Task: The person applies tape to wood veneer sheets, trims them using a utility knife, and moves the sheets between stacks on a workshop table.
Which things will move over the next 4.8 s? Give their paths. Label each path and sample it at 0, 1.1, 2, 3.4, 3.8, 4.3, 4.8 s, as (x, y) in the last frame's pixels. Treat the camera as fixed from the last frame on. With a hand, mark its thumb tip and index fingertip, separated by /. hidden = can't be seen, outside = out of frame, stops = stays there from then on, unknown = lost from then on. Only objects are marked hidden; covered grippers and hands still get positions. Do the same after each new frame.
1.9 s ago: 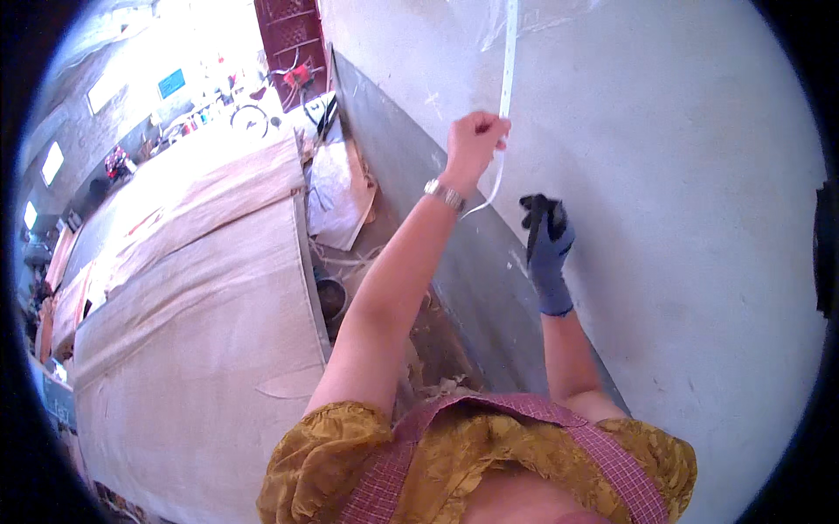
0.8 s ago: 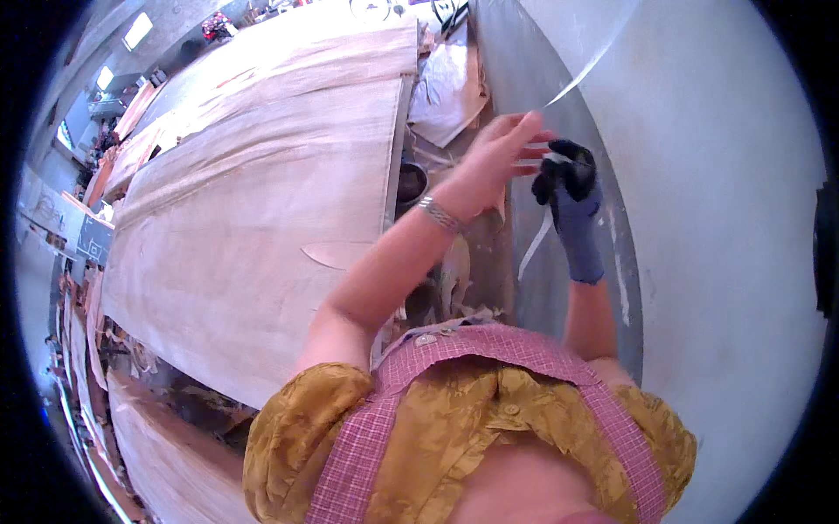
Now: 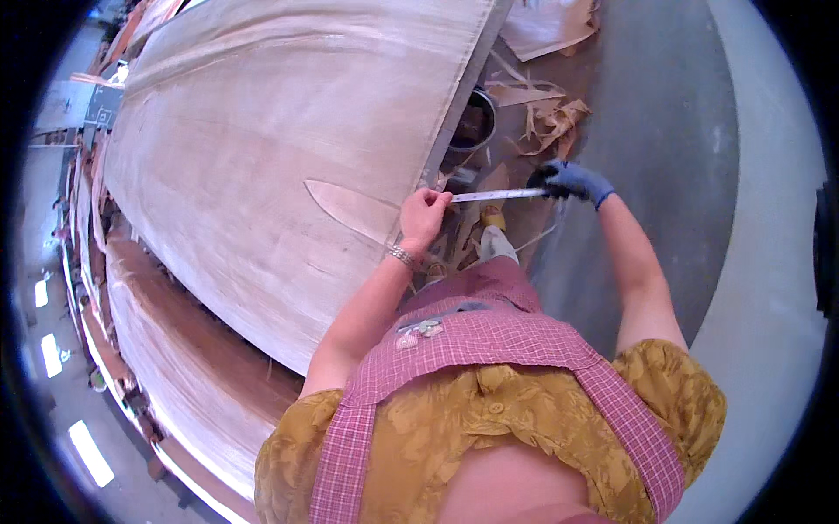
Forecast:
white tape strip: (505, 195) (434, 245) (368, 163) (397, 175) (387, 203) (436, 174) (420, 219)
utility knife: (553, 187) (493, 114) (382, 148) (340, 153) (390, 180) (386, 170) (374, 221)
left hand: (449, 194)/(441, 201) (385, 396)/(388, 406) (368, 207)/(332, 198) (331, 202)/(317, 184) (351, 225)/(338, 208) (409, 226)/(392, 205) (401, 239)/(366, 236)
right hand: (544, 184)/(534, 178) (486, 122)/(488, 119) (379, 156)/(383, 161) (341, 162)/(343, 152) (393, 192)/(400, 192) (391, 176)/(392, 165) (379, 226)/(376, 207)

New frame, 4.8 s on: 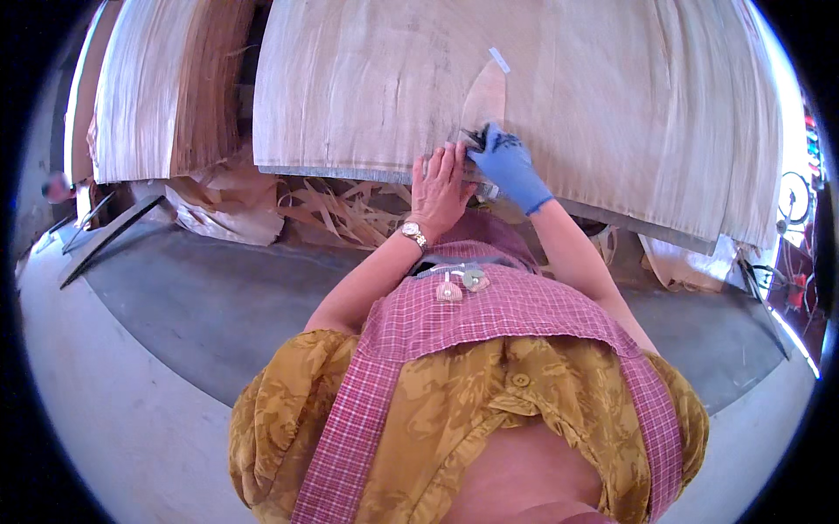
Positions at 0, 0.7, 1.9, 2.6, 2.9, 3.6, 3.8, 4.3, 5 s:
white tape strip: (489, 191) (486, 176) (409, 210) (223, 169) (200, 160) (208, 52) (214, 47) (189, 63) (180, 84)
utility knife: (475, 139) (489, 108) (426, 214) (237, 179) (212, 160) (214, 60) (220, 55) (189, 64) (177, 76)
large pinkish veneer sheet: (144, 85) (144, 85) (144, 85) (144, 85) (144, 85) (141, 68) (145, 67) (145, 76) (139, 85)
left hand: (467, 183)/(462, 145) (458, 127)/(469, 103) (360, 150)/(353, 126) (218, 177)/(201, 177) (208, 161)/(192, 154) (195, 151)/(200, 155) (162, 167)/(163, 169) (149, 164)/(149, 174) (152, 163)/(156, 163)
right hand: (472, 149)/(489, 137) (482, 111)/(486, 110) (433, 216)/(437, 206) (226, 172)/(232, 174) (203, 156)/(211, 157) (206, 51)/(215, 55) (213, 48)/(220, 51) (185, 63)/(193, 64) (175, 76)/(180, 77)

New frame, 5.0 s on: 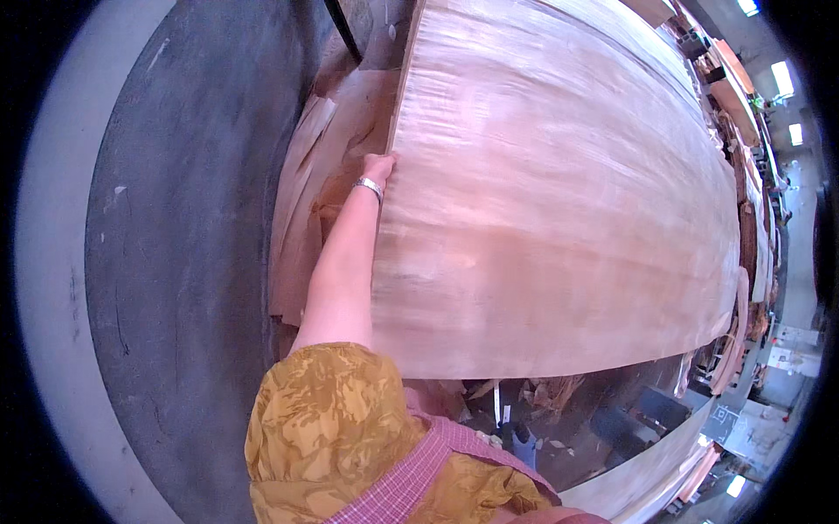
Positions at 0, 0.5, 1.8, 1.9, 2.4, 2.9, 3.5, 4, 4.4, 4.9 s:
white tape strip: (498, 406) (507, 412) (563, 448) (575, 442) (643, 431) (686, 403) (721, 374) (728, 381) (721, 392) (715, 419)
utility knife: (506, 436) (508, 434) (570, 461) (582, 454) (636, 438) (680, 409) (717, 380) (726, 381) (721, 389) (715, 416)
large pinkish veneer sheet: (557, 203) (559, 201) (689, 254) stops
short pointed veneer strip: hidden hidden hidden hidden (710, 311) (710, 311) (721, 324) (730, 358) (721, 383) hidden
left hand: (397, 153)/(394, 162) (393, 156)/(392, 164) (545, 256)/(556, 234) (577, 293)/(593, 277) (621, 327)/(623, 318) (702, 325)/(700, 314) (713, 326)/(713, 325) (730, 349)/(729, 348) (725, 374)/(724, 373) (702, 414)/(701, 415)
right hand: (510, 425)/(505, 425) (510, 424)/(505, 422) (570, 452)/(565, 449) (584, 451)/(581, 449) (639, 436)/(638, 434) (683, 408)/(682, 407) (720, 377)/(719, 375) (728, 381)/(726, 380) (722, 390)/(721, 389) (716, 417)/(714, 417)

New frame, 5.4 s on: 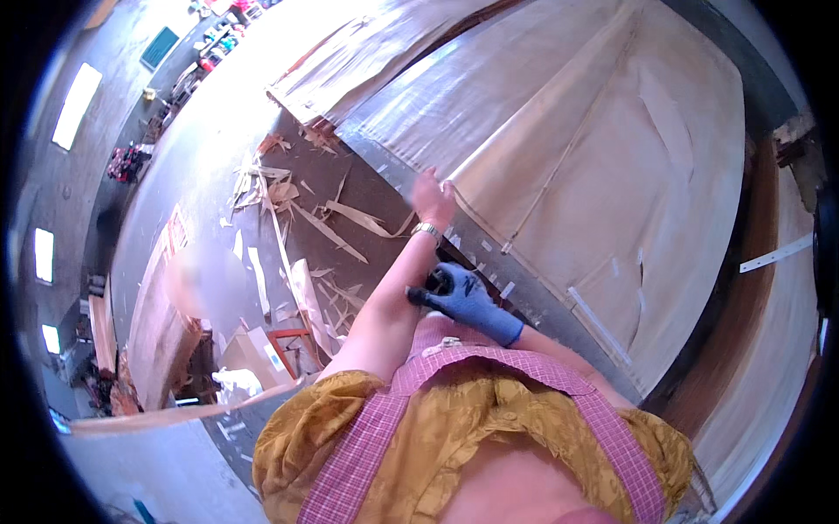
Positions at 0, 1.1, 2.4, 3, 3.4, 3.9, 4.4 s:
utility knife: (435, 283) (529, 293) (572, 317) (676, 456) (708, 500) hidden hidden
large patched veneer sheet: (610, 183) (586, 140) (652, 185) (698, 248) (739, 325) (764, 362) (771, 370)
left hand: (445, 185)/(430, 172) (425, 86)/(421, 82) (651, 332)/(662, 332) (629, 446)/(631, 435) (652, 408)/(649, 407) (701, 390)/(700, 394) (722, 426)/(719, 428)
right hand: (415, 298)/(432, 287) (520, 282)/(525, 283) (597, 274)/(594, 275) (711, 432)/(702, 436) (731, 482)/(725, 489) unknown

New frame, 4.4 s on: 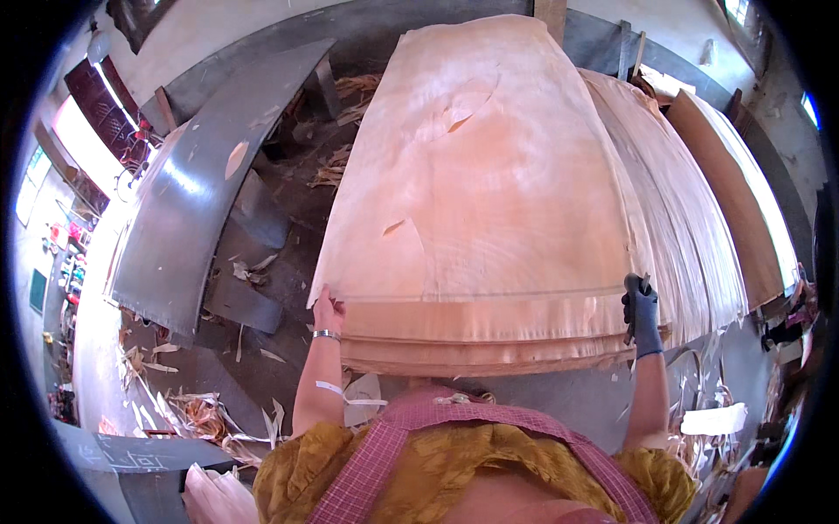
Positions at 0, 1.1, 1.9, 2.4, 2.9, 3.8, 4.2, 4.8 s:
utility knife: (632, 314) (606, 317) (604, 325) (596, 331) (592, 337) (629, 408) (648, 436) (359, 372)
large patched veneer sheet: (478, 170) (482, 191) (478, 263) (470, 278) (483, 291) (499, 212) (494, 217) (494, 217)
small veneer sliver: hidden hidden hidden hidden hidden (631, 377) (669, 411) hidden
left hand: (323, 283)/(329, 287) (359, 314)/(360, 317) (372, 323)/(375, 329) (366, 330)/(366, 334) (363, 329)/(365, 336) (471, 347)/(472, 320) (486, 339)/(476, 320) (262, 279)/(266, 284)
right hand: (629, 276)/(629, 282) (600, 311)/(606, 309) (601, 318)/(608, 309) (593, 326)/(601, 317) (591, 329)/(595, 325) (627, 400)/(625, 410) (648, 427)/(646, 428) (360, 370)/(360, 360)

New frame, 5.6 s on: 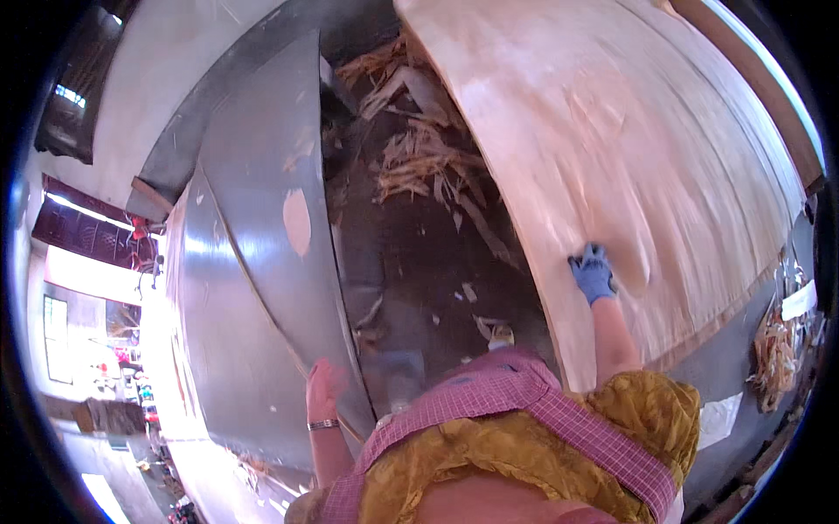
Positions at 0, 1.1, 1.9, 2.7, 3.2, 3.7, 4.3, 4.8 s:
utility knife: (583, 258) (602, 112) (535, 57) (621, 91) (445, 65) (416, 21) (433, 1) (405, 8)
large patched veneer sheet: (616, 170) (616, 170) (616, 170) (616, 170) (616, 170) (616, 170) outside outside
long thin veneer strip: (269, 314) hidden hidden hidden hidden (206, 154) stops
wide torn veneer scrap: (596, 111) (584, 103) (500, 55) (478, 67) (433, 61) (348, 69) (351, 53) (348, 58)
left hand: (326, 363)/(324, 360) (398, 93)/(402, 99) (493, 62)/(499, 62) (474, 69)/(478, 71) (430, 63)/(437, 69) (345, 64)/(349, 68) (348, 50)/(352, 57) (346, 55)/(350, 61)
right hand: (576, 257)/(592, 242) (584, 109)/(614, 114) (526, 50)/(535, 54) (607, 82)/(609, 90) (432, 62)/(434, 68) (410, 22)/(419, 19) (424, 3)/(432, 5) (403, 10)/(407, 5)

